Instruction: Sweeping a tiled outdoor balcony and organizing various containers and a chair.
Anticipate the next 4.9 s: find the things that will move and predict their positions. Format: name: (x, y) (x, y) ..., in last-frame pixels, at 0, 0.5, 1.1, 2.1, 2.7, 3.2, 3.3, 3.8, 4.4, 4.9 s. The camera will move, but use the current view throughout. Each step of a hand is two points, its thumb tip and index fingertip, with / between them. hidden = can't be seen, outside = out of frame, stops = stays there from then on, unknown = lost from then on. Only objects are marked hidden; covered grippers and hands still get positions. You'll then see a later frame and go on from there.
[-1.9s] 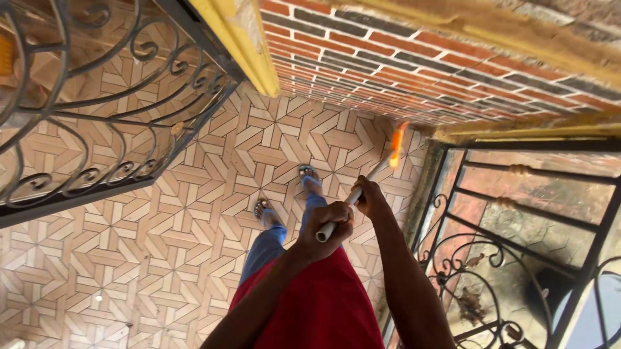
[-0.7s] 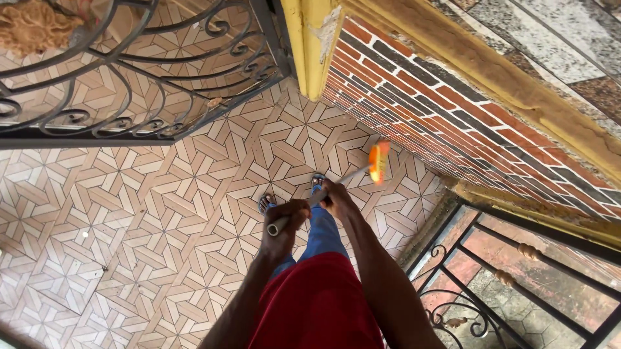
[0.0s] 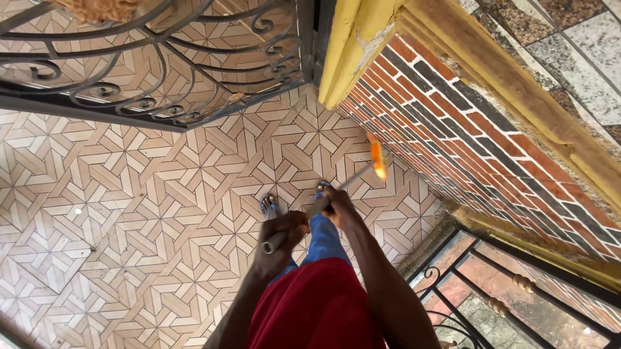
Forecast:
orange broom with grey handle: (347, 181) (281, 171) (303, 189) (299, 236) (192, 261) (296, 312) (271, 312) (134, 299) (146, 286) (59, 322)
left hand: (304, 230)/(307, 229) (246, 223)/(250, 222) (254, 248)/(251, 256) (250, 281)/(244, 278) outside outside outside outside outside outside
right hand: (324, 189)/(326, 196) (271, 181)/(274, 187) (295, 198)/(297, 203) (304, 228)/(307, 232) (202, 250)/(204, 255) (295, 295)/(297, 299) (277, 292)/(281, 294) (165, 279)/(172, 285) (177, 267)/(181, 274) (128, 288)/(134, 291)

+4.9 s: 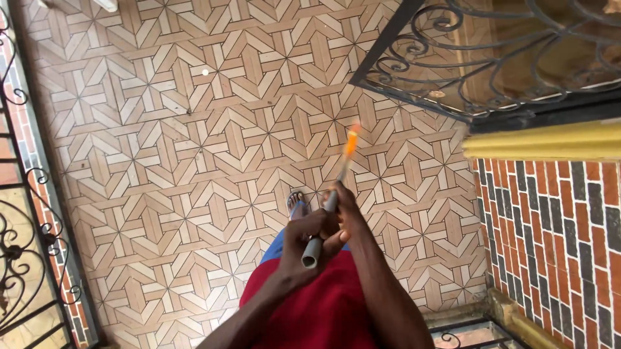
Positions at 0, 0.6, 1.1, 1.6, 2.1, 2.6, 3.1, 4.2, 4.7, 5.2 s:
orange broom with grey handle: (341, 178) (306, 158) (220, 194) (147, 225) (143, 195) (73, 67) (103, 146) (63, 125) (89, 125) (27, 80)
left hand: (345, 234)/(326, 241) (324, 186)/(321, 205) (258, 190)/(256, 206) (183, 174)/(191, 181) (170, 140)/(178, 149) (118, 28)/(132, 47) (167, 100)/(163, 102) (131, 76)/(127, 83) (119, 71)/(127, 85) (102, 52)/(101, 62)
right hand: (330, 184)/(331, 191) (305, 167)/(308, 170) (250, 188)/(252, 192) (129, 179)/(152, 180) (141, 131)/(147, 140) (64, 43)/(76, 49) (79, 68)/(94, 69) (27, 44)/(39, 60) (67, 57)/(76, 69) outside/(14, 53)

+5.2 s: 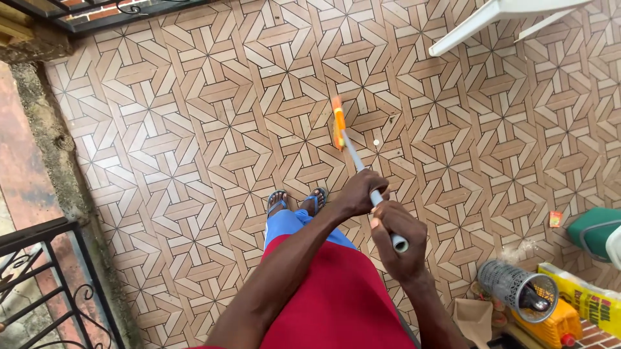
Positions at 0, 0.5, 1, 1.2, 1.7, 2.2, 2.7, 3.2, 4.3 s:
orange broom with grey handle: (357, 163) (261, 154) (331, 84) (323, 64) (225, 59) (295, 16) outside outside outside
left hand: (386, 200)/(377, 197) (308, 163)/(300, 168) (362, 134)/(350, 129) (344, 124)/(334, 118) (280, 97)/(276, 95) (330, 73)/(317, 72) (282, 45)/(277, 41) outside outside
right hand: (376, 219)/(380, 232) (318, 168)/(311, 177) (331, 122)/(335, 139) (289, 99)/(299, 115) (277, 55)/(270, 66) (274, 34)/(277, 46) outside outside outside

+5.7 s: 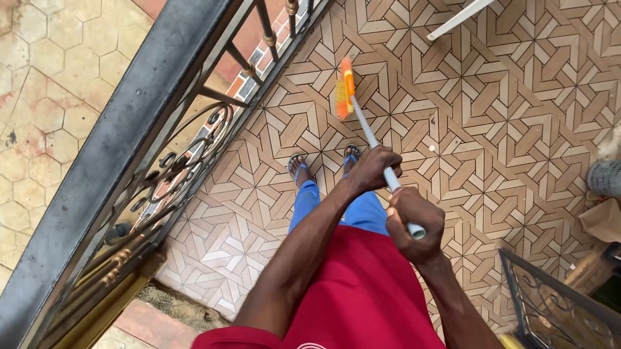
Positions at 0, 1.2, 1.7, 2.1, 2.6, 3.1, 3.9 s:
orange broom with grey handle: (371, 139) (469, 31) (407, 85) (506, 52) (481, 54) (563, 44) outside
white plastic armchair: (464, 15) (464, 15) (464, 15) (464, 15) (464, 15) (464, 15) outside
left hand: (399, 170)/(391, 169) (480, 86)/(476, 81) (433, 126)/(430, 124) (510, 104)/(500, 101) (486, 112)/(476, 109) (541, 108)/(535, 100) outside
right hand: (391, 209)/(401, 223) (538, 67)/(528, 81) (518, 105)/(508, 113) (581, 82)/(591, 101) (605, 80)/(603, 101) outside outside

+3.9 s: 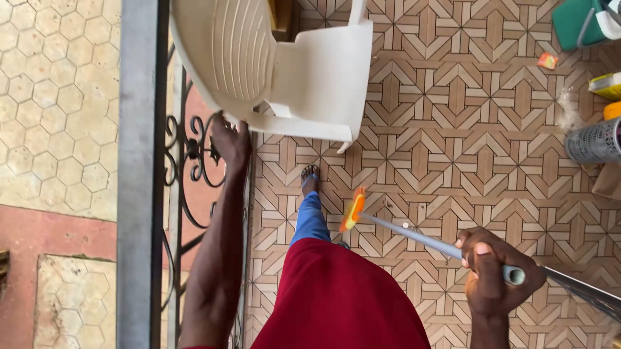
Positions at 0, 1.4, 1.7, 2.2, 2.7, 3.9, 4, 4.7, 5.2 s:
orange broom with grey handle: (427, 240) (513, 247) (583, 348) outside outside outside outside outside outside
white plastic armchair: (296, 78) (320, 109) (333, 196) (322, 334) outside outside outside outside outside
left hand: (244, 119)/(222, 110) (288, 132)/(275, 121) (304, 266)/(285, 252) outside outside outside outside outside outside
right hand: (485, 249)/(480, 274) outside/(609, 298) outside outside outside outside outside outside outside

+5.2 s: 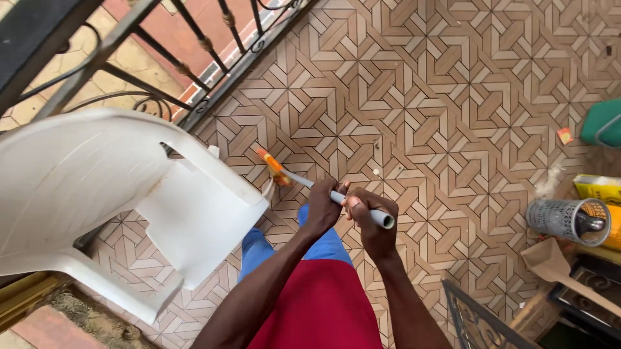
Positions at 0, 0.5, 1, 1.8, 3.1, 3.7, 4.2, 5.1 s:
orange broom with grey handle: (309, 184) (442, 139) (472, 146) (390, 207) (411, 238) (430, 221) (475, 201) (465, 124)
left hand: (349, 183)/(336, 196) (459, 163)/(441, 166) (485, 186)/(474, 181) (417, 176)/(420, 175) (455, 208)/(450, 199) (463, 199)/(462, 202) (517, 192)/(502, 195) (491, 118)/(484, 117)
right hand: (359, 198)/(352, 207) (466, 178)/(470, 185) (514, 194)/(512, 187) (362, 199)/(357, 197) (377, 217)/(373, 213) (402, 186)/(398, 186) (434, 168)/(431, 168) (417, 105)/(415, 107)

